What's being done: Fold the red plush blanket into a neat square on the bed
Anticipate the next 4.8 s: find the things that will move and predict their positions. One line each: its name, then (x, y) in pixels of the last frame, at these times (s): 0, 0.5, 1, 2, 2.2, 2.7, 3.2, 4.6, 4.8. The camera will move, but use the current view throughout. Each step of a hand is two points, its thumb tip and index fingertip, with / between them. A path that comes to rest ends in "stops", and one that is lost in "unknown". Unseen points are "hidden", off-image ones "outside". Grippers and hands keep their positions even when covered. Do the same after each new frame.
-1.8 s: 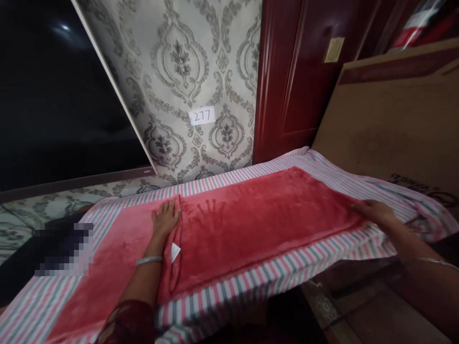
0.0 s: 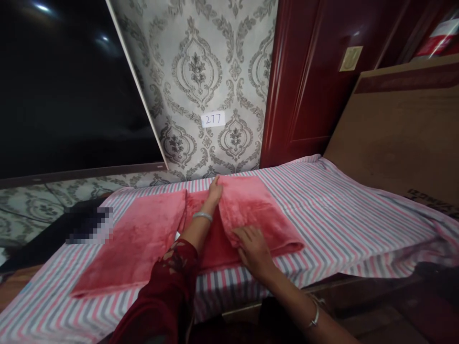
red plush blanket: (204, 232) (202, 235) (197, 235) (197, 228) (193, 230) (198, 236) (199, 234) (193, 235) (193, 235)
right hand: (244, 244)/(231, 233) (227, 251)/(214, 244) (235, 259)/(230, 242) (271, 255)/(272, 247) (271, 257)/(272, 253) (272, 258)/(272, 258) (273, 257)/(272, 258) (249, 229)/(248, 212) (250, 234)/(249, 217)

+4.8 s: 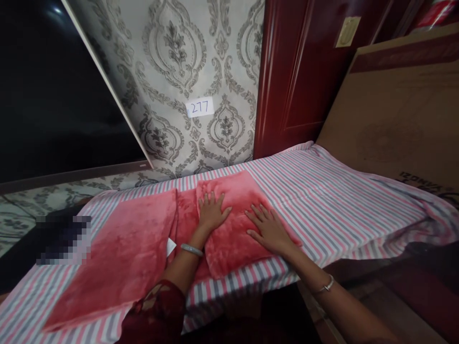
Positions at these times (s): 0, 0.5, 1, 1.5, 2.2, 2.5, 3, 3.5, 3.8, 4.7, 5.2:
left hand: (230, 209)/(222, 195) (231, 209)/(221, 195) (216, 189)/(212, 185) (203, 184)/(199, 185) (201, 186)/(200, 185) (201, 187)/(200, 185) (216, 185)/(211, 176) (217, 188)/(209, 183) (214, 186)/(206, 180) (229, 221)/(222, 203) (236, 257)/(233, 229)
right hand: (248, 232)/(245, 213) (235, 191)/(236, 182) (236, 194)/(237, 185) (236, 194)/(237, 185) (229, 186)/(232, 180) (229, 185)/(232, 179) (228, 185)/(231, 179) (228, 185)/(231, 179) (229, 183)/(231, 177) (243, 209)/(242, 195) unknown

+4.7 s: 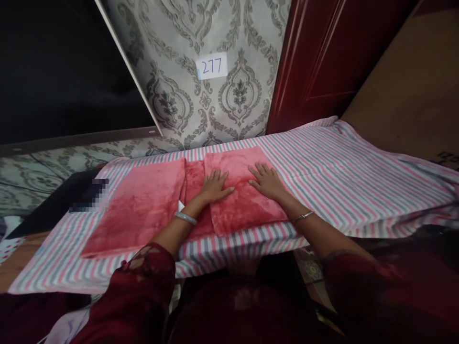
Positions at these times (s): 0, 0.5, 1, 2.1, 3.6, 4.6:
left hand: (234, 190)/(228, 174) (239, 221)/(237, 197) (228, 234)/(229, 217) (223, 205)/(224, 203) (239, 230)/(241, 207) (178, 230)/(171, 227)

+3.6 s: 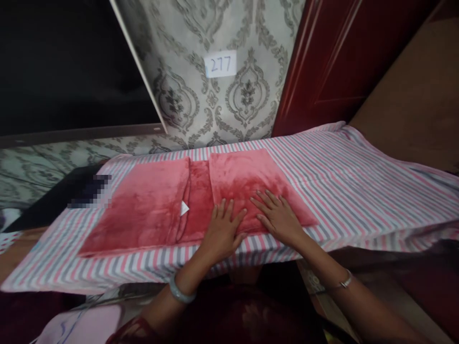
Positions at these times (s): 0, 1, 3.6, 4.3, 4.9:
red plush blanket: (199, 201) (202, 203) (246, 191) (247, 186) (247, 187)
left hand: (243, 234)/(246, 210) (179, 231)/(172, 227) (210, 184)/(203, 178) (206, 188)/(200, 181) (218, 198)/(201, 187)
right hand: (256, 214)/(250, 199) (208, 209)/(196, 196) (271, 167)/(268, 168) (277, 161)/(276, 157) (286, 185)/(289, 173)

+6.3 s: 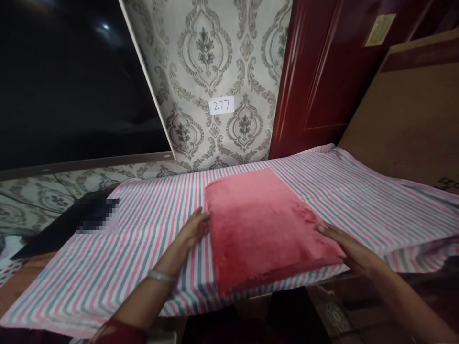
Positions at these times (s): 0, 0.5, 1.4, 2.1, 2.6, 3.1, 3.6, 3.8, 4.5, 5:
red plush blanket: (262, 227) (262, 228) (236, 216) (231, 224) (233, 221) (227, 185) (230, 213) (231, 213) (237, 218) (231, 213)
left hand: (214, 212)/(201, 208) (223, 181)/(219, 181) (177, 241)/(172, 236) (194, 197)/(190, 202) (195, 181)/(194, 178) (168, 217)/(164, 202) (181, 224)/(176, 231) (187, 222)/(181, 223) unknown
right hand: (315, 223)/(310, 221) (316, 231)/(309, 217) (258, 162)/(260, 157) (255, 179)/(257, 184) (254, 174)/(257, 169) (281, 220)/(280, 206) (278, 219)/(273, 216) (270, 219)/(270, 212) (271, 207)/(267, 211) (265, 202)/(264, 197)

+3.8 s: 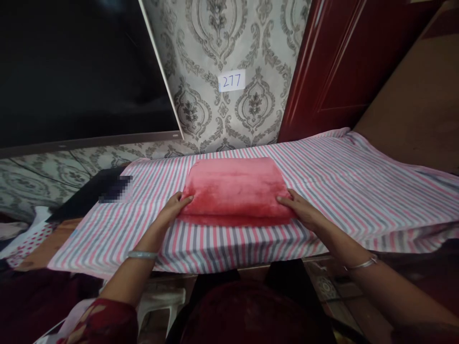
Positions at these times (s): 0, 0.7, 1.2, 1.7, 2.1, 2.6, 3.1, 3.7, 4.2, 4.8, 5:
right hand: (274, 196)/(274, 191) (276, 186)/(271, 190) (270, 181)/(269, 178) (245, 174)/(245, 162) (234, 188)/(233, 175) (255, 186)/(254, 175) (259, 189)/(257, 178) (233, 167)/(235, 161) (233, 167)/(235, 162) (243, 162)/(244, 161) (243, 162)/(244, 162)

